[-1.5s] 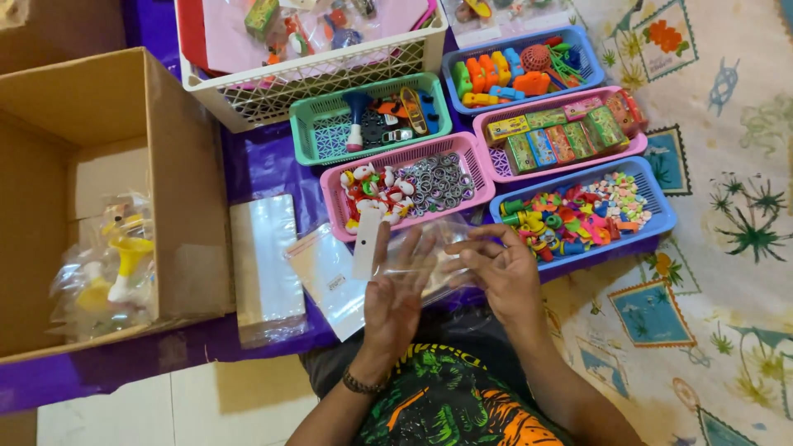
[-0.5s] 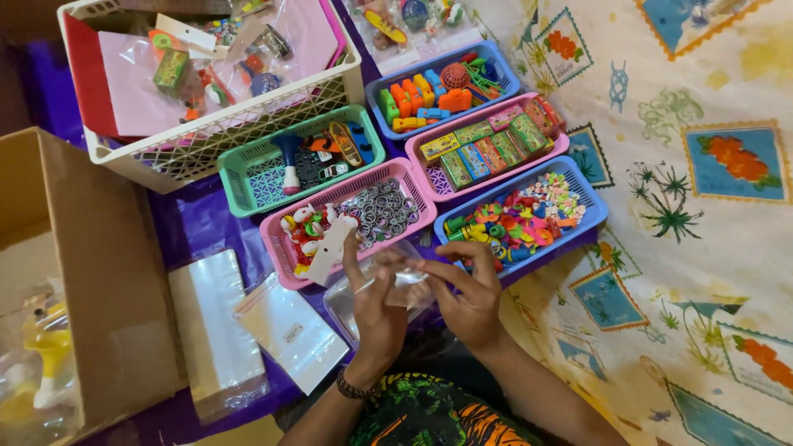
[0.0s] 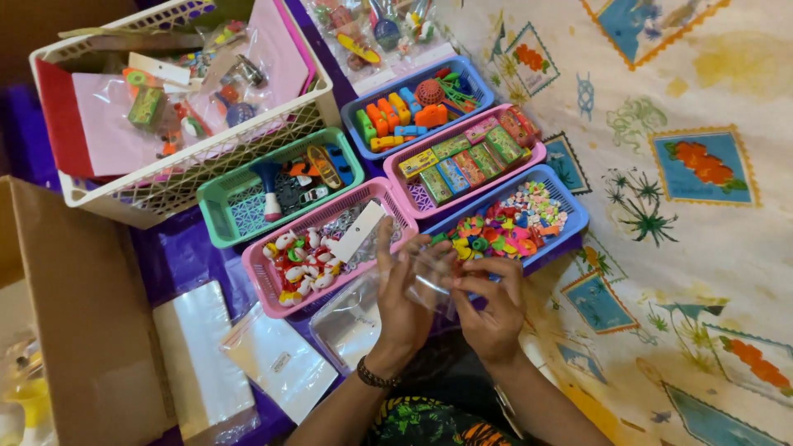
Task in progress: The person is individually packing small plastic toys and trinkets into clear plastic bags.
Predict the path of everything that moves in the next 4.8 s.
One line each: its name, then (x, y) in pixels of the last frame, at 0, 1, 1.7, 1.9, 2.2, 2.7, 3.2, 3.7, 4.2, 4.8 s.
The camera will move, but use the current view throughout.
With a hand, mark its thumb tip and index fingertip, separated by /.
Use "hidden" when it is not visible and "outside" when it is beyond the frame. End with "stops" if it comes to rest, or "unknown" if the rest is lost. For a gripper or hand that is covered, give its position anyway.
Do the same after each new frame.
clear plastic bag with white header: (403, 260) (462, 211) (432, 217) (428, 216) (421, 217) (434, 217) (448, 221) (418, 220) (382, 249) (343, 293)
small green toy box: (503, 145) (503, 145) (501, 152) (510, 186) (495, 247) (475, 244) (448, 228) (416, 222) (384, 250) (352, 276)
left hand: (402, 252)/(384, 220) (450, 201)/(449, 181) (413, 200)/(446, 195) (402, 195)/(437, 188) (394, 197)/(389, 177) (444, 210)/(418, 168) (467, 224)/(449, 186) (441, 225)/(435, 189) (400, 265)/(397, 235) (310, 335)/(251, 298)
right hand: (448, 272)/(454, 279) (485, 251)/(498, 218) (511, 163)/(522, 152) (540, 193)/(540, 183) (531, 242)/(522, 232) (508, 247)/(499, 238) (479, 231)/(498, 208) (474, 246)/(478, 231) (463, 231)/(463, 221) (405, 273)/(401, 267)

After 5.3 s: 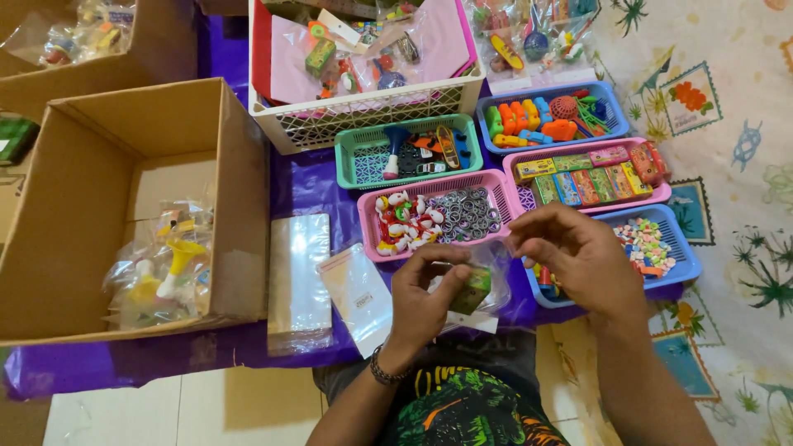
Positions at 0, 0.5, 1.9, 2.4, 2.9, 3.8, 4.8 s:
clear plastic bag with white header: (471, 285) (472, 285) (466, 298) (463, 303) (460, 310) (462, 310) (436, 302)
small green toy box: (470, 289) (470, 289) (464, 300) (460, 306) (458, 314) (456, 315) (432, 301)
left hand: (477, 267)/(468, 257) (452, 264)/(451, 257) (468, 265)/(469, 266) (467, 268)/(467, 262) (468, 273)/(467, 271) (465, 277)/(464, 271) (430, 264)/(432, 256)
right hand: (522, 243)/(515, 228) (494, 263)/(497, 259) (469, 256)/(478, 226) (473, 261)/(471, 254) (470, 258)/(470, 263) (485, 246)/(487, 250) (495, 338)/(477, 330)

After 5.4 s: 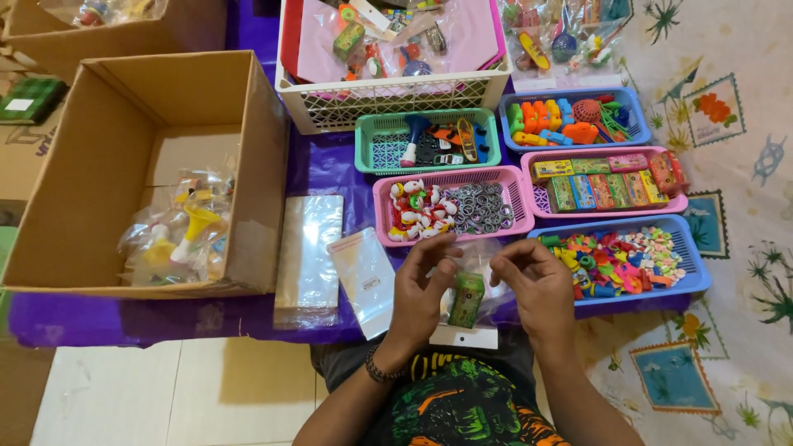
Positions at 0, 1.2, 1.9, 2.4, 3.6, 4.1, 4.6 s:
clear plastic bag with white header: (468, 297) (481, 300) (488, 306) (489, 315) (476, 298) (467, 300) (472, 291)
small green toy box: (466, 300) (479, 300) (486, 305) (489, 316) (474, 302) (465, 298) (468, 292)
left hand: (455, 258)/(458, 238) (453, 255)/(452, 256) (456, 260)/(458, 250) (460, 273)/(463, 276) (477, 288)/(470, 281) (466, 282)/(459, 273) (439, 284)/(440, 251)
right hand: (495, 259)/(497, 260) (515, 253)/(511, 248) (523, 260)/(521, 248) (534, 267)/(523, 275) (486, 286)/(490, 283) (474, 282)/(478, 271) (487, 252)/(482, 259)

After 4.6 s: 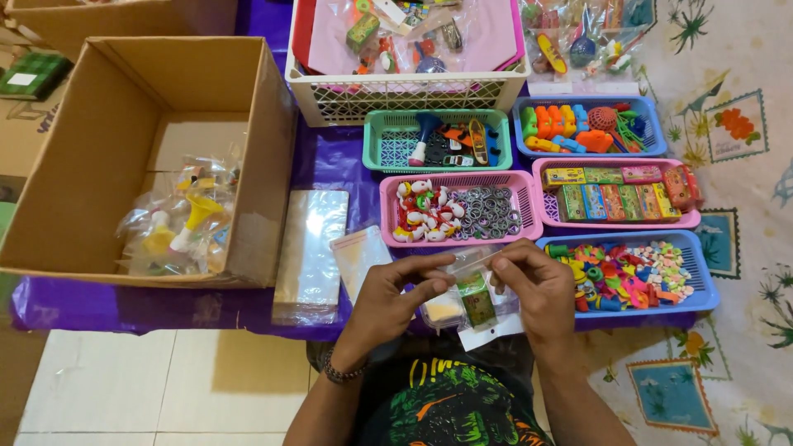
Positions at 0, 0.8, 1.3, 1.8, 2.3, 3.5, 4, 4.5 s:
clear plastic bag with white header: (480, 297) (271, 282) (72, 192) (79, 212) (79, 220) (194, 171) stops
small green toy box: (476, 299) (270, 281) (66, 193) (78, 215) (76, 221) (194, 172) stops
left hand: (448, 290)/(450, 256) (302, 278)/(268, 245) (33, 238)/outside (202, 303)/(186, 296) (217, 298)/(209, 288) (473, 304)/(475, 294) (477, 309)/(481, 297) (485, 309)/(483, 296)
right hand: (498, 259)/(492, 266) (324, 284)/(324, 247) (135, 193)/(129, 151) (134, 198)/(119, 178) (169, 217)/(123, 200) (520, 337)/(524, 321) (488, 267)/(491, 261) (487, 271)/(488, 261)

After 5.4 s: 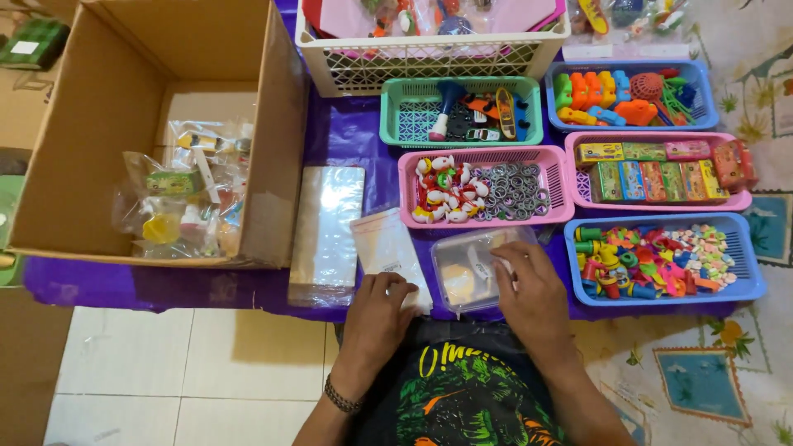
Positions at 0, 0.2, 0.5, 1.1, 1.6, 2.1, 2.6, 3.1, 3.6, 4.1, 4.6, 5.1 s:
clear plastic bag with white header: (389, 258) (389, 258) (389, 258) (389, 258) (389, 258) (389, 258) (387, 257) (389, 258) (395, 271) (405, 282) (423, 289) (440, 329)
left hand: (414, 310)/(412, 289) (412, 302)/(410, 289) (406, 302)/(411, 290) (415, 345)/(409, 299) (397, 326)/(408, 302) (414, 313)/(412, 299) (407, 312)/(412, 300) (408, 317)/(411, 297) (416, 309)/(415, 296) (412, 307)/(413, 299) (353, 286)/(359, 280) (441, 288)/(447, 295)
right hand: (497, 269)/(495, 253) (438, 309)/(434, 302) (428, 319)/(409, 302) (417, 313)/(415, 304) (425, 309)/(418, 304) (426, 299)/(420, 300) (424, 306)/(418, 301) (418, 314)/(408, 298) (425, 318)/(416, 316) (448, 323)/(436, 323) (465, 293)/(488, 233) (455, 309)/(456, 286)

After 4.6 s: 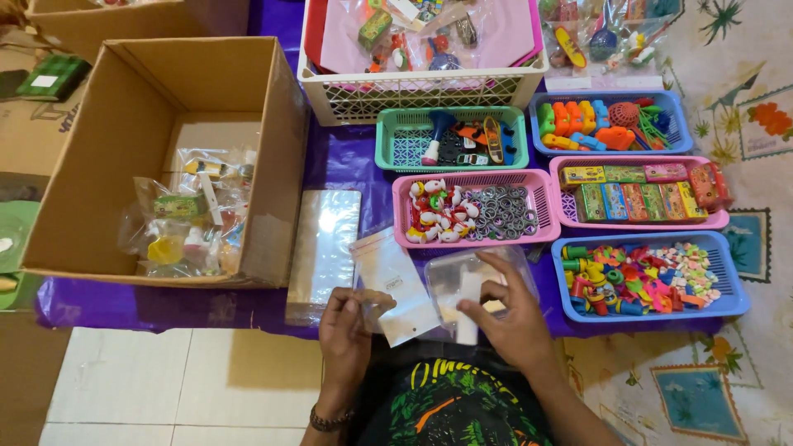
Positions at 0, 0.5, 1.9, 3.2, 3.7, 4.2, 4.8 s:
clear plastic bag with white header: (421, 310) (436, 348) (416, 340) (396, 301) (367, 289) (356, 295) (346, 294)
left hand: (352, 302)/(358, 297) (435, 302)/(441, 310) (429, 308)/(432, 303) (411, 310)/(389, 260) (353, 286)/(353, 247) (340, 283)/(340, 260) (330, 286)/(333, 263)
right hand: (459, 310)/(480, 253) (449, 323)/(449, 300) (459, 309)/(466, 292) (426, 369)/(415, 305) (407, 374)/(407, 289) (452, 238)/(447, 227) (421, 235)/(412, 217)

